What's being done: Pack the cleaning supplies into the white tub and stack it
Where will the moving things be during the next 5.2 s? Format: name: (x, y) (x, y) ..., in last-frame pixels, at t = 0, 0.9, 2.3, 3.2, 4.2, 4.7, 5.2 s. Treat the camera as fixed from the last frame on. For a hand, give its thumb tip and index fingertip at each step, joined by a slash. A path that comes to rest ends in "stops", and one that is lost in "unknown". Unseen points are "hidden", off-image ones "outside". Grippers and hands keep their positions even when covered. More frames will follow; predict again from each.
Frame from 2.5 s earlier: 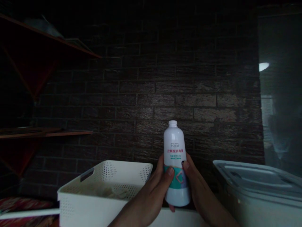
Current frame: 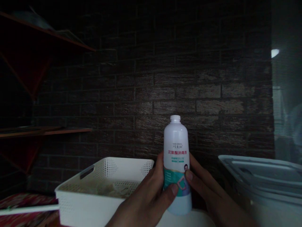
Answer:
white disinfectant bottle with teal label: (177, 166) (178, 166) (171, 167) (167, 165) (166, 169) stops
left hand: (175, 186)/(170, 153) (176, 190)/(173, 152) (174, 169)/(170, 150) (172, 165)/(165, 146) (173, 166)/(166, 148) (171, 162)/(163, 147) (170, 162)/(164, 149)
right hand: (191, 175)/(186, 156) (183, 185)/(182, 153) (172, 197)/(168, 163) (173, 202)/(169, 159) (166, 207)/(161, 179) (165, 207)/(161, 183) (172, 205)/(162, 183)

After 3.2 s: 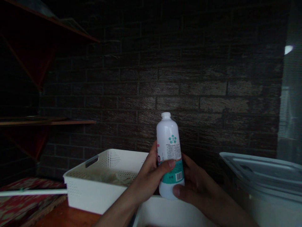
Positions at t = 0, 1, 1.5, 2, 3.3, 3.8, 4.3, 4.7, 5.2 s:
white disinfectant bottle with teal label: (170, 158) (168, 161) (167, 160) (167, 162) (165, 164) (163, 166) (164, 165) (165, 166) (169, 171)
left hand: (175, 158)/(168, 140) (176, 159)/(168, 142) (174, 154)/(166, 141) (173, 155)/(167, 143) (167, 149)/(167, 142) (163, 148)/(170, 146) (169, 152)/(165, 144) (168, 150)/(165, 144) (173, 158)/(170, 148)
right hand: (175, 190)/(172, 152) (169, 195)/(163, 170) (167, 194)/(164, 174) (174, 194)/(165, 174) (171, 204)/(164, 177) (171, 205)/(161, 178) (168, 203)/(164, 173) (168, 207)/(167, 174) (167, 203)/(165, 172)

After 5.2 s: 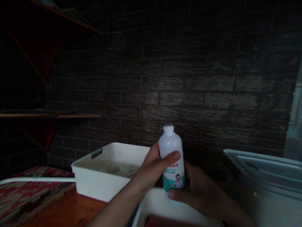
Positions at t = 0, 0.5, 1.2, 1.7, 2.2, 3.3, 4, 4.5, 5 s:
white disinfectant bottle with teal label: (172, 165) (175, 164) (179, 175) (184, 185) (184, 176) (180, 161) (176, 163) (183, 160) (182, 158)
left hand: (176, 152)/(173, 142) (187, 176)/(176, 142) (195, 204)/(194, 164) outside/(199, 187) outside/(182, 166) (187, 186)/(183, 144) (173, 146)/(177, 140) (176, 144)/(184, 150) unknown
right hand: (170, 195)/(168, 166) (172, 195)/(168, 160) (174, 182)/(170, 160) (180, 173)/(179, 154) (185, 171)/(184, 148) (175, 189)/(171, 156) (176, 178)/(171, 169) (190, 151)/(176, 157) (188, 152)/(175, 158)

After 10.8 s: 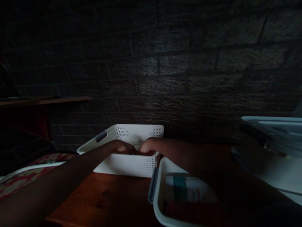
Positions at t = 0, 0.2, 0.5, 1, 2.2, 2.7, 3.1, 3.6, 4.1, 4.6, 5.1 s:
white trigger spray nozzle with tube: hidden hidden (143, 128) (170, 104) (223, 104) (224, 119) (226, 123) (231, 124) (227, 126) (233, 128) (231, 136)
crumpled translucent gloves: hidden hidden (129, 143) hidden (134, 151) stops
left hand: (131, 162)/(134, 160) (134, 155)/(138, 152) (140, 132)/(141, 129) (134, 126)/(134, 123) (214, 114)/(218, 108) (211, 124)/(225, 118) (204, 129)/(222, 120) (214, 132)/(226, 122) (215, 132)/(224, 119) (221, 137)/(228, 121) (209, 140)/(218, 126)

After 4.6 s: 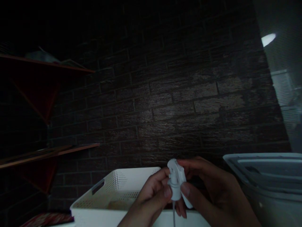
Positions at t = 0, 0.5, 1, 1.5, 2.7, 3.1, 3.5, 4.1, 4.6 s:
white trigger spray nozzle with tube: (176, 180) (178, 187) (179, 188) (177, 184) (174, 186) (175, 179) (178, 172) (174, 176) (175, 164)
left hand: (172, 188)/(179, 173) (170, 190)/(179, 176) (172, 192)/(181, 177) (174, 196)/(181, 175) (164, 210)/(179, 183) (167, 198)/(175, 180) (167, 179)/(176, 173) (169, 197)/(170, 181) (170, 170)/(173, 167)
right hand: (184, 187)/(179, 166) (185, 194)/(179, 170) (183, 197)/(180, 170) (183, 197)/(177, 174) (185, 196)/(180, 178) (190, 173)/(184, 169) (190, 177)/(183, 159) (186, 181)/(180, 161) (182, 165)/(177, 161)

